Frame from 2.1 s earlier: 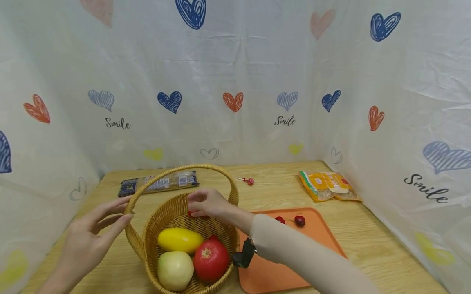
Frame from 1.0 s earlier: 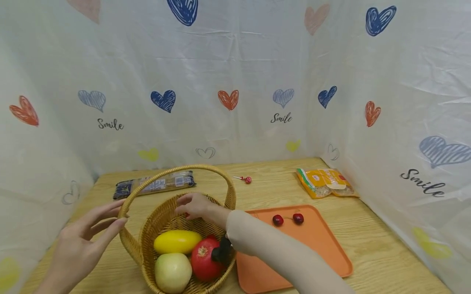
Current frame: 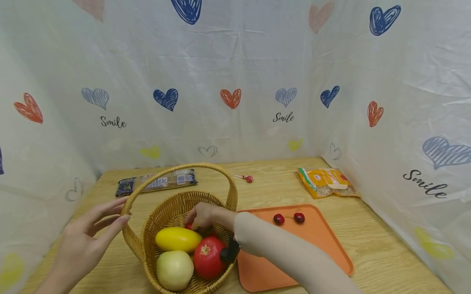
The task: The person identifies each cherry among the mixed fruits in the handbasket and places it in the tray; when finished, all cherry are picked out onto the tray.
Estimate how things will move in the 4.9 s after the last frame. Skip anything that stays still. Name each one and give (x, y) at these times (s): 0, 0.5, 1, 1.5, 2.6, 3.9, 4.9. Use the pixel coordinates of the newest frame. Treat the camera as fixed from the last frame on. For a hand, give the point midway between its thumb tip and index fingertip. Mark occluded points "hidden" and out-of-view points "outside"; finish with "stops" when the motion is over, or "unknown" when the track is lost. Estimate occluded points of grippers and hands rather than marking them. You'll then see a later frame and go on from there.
red cherry with stem: (189, 225) (191, 222) (196, 218) (200, 220) (250, 230) (263, 259) (257, 265)
right hand: (185, 231) (186, 225) (188, 218) (193, 220) (245, 229) (258, 261) (255, 237)

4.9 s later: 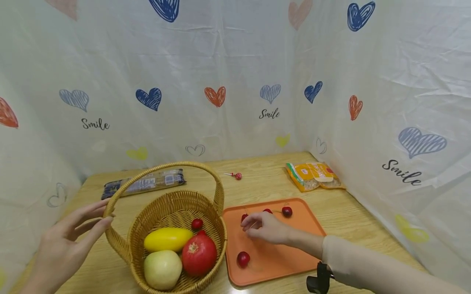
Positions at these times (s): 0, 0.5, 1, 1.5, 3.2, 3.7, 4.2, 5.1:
right hand: (242, 233) (228, 222) (207, 221) (182, 218) (194, 228) (194, 232) unknown

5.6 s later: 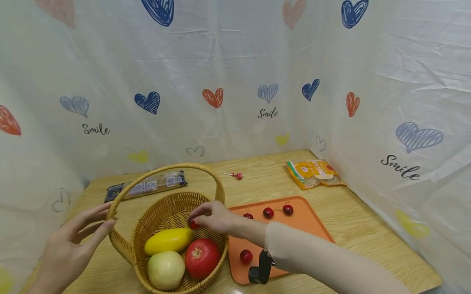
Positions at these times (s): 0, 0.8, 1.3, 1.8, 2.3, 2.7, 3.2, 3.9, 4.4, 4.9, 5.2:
red cherry with stem: (194, 223) (210, 226) (211, 230) (214, 230) (223, 231) (232, 224) (265, 220) (276, 232) (278, 241) stops
right hand: (188, 221) (204, 224) (208, 227) (212, 227) (222, 228) (231, 223) (265, 219) (276, 231) (277, 241) (276, 245) (275, 238)

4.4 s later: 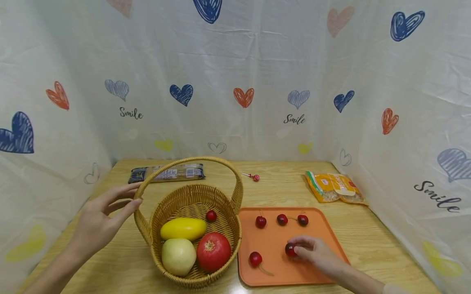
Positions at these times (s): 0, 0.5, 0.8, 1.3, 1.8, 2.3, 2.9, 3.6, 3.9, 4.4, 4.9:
right hand: (289, 249) (288, 253) (288, 246) (273, 225) (239, 218) (208, 210) (201, 203) (198, 212) (200, 219) (202, 223) (200, 217)

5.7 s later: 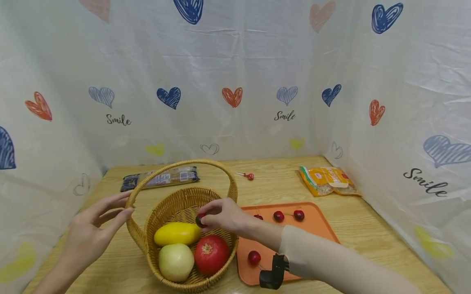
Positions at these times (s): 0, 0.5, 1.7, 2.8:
dark red cherry: (201, 220) (218, 226) (302, 231) (316, 245)
right hand: (196, 221) (214, 225) (299, 229) (313, 246)

